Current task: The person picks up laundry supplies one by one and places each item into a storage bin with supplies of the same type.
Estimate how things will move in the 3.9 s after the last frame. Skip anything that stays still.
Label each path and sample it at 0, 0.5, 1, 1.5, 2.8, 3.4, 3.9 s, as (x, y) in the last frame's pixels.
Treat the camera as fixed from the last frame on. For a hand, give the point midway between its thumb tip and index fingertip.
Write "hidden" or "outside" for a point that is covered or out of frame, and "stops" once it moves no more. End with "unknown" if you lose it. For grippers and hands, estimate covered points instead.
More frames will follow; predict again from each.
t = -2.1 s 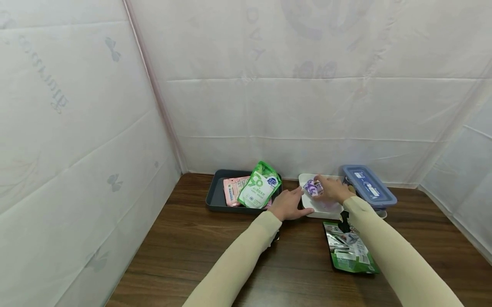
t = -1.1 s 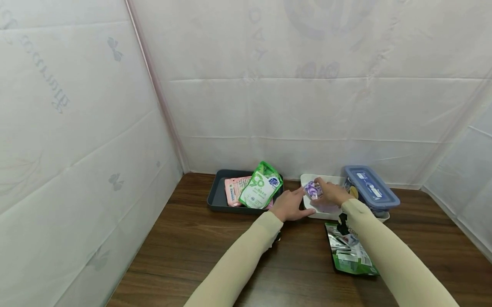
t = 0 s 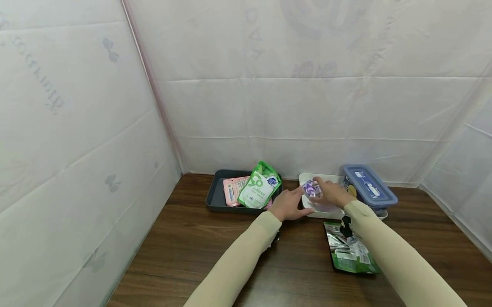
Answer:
right hand: (306, 190) (308, 191) (310, 190) (315, 195) (325, 219) (328, 227) (329, 233)

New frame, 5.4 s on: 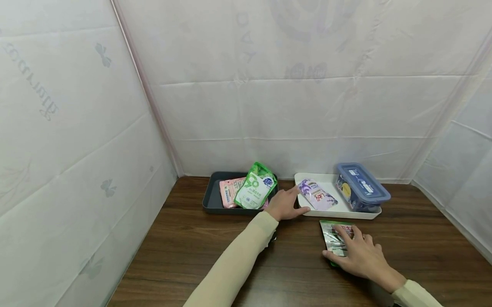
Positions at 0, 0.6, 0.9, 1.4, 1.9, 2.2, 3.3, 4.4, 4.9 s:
green and silver foil pouch: (345, 245) (345, 245) (345, 245) (345, 245) (345, 242) (345, 242) (348, 240) (349, 230) (348, 221)
right hand: (324, 241) (324, 241) (324, 241) (324, 242) (325, 242) (327, 243) (332, 244) (334, 233) (333, 226)

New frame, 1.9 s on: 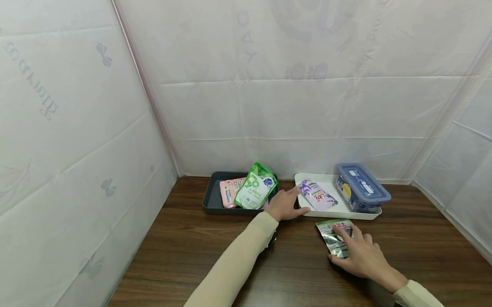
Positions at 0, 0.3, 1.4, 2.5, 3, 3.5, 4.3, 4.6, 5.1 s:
green and silver foil pouch: (345, 242) (345, 242) (348, 241) (349, 230) (348, 221) (341, 209) (328, 195) (323, 191) (322, 187)
right hand: (325, 243) (327, 244) (332, 244) (334, 234) (333, 226) (329, 214) (317, 199) (313, 195) (311, 189)

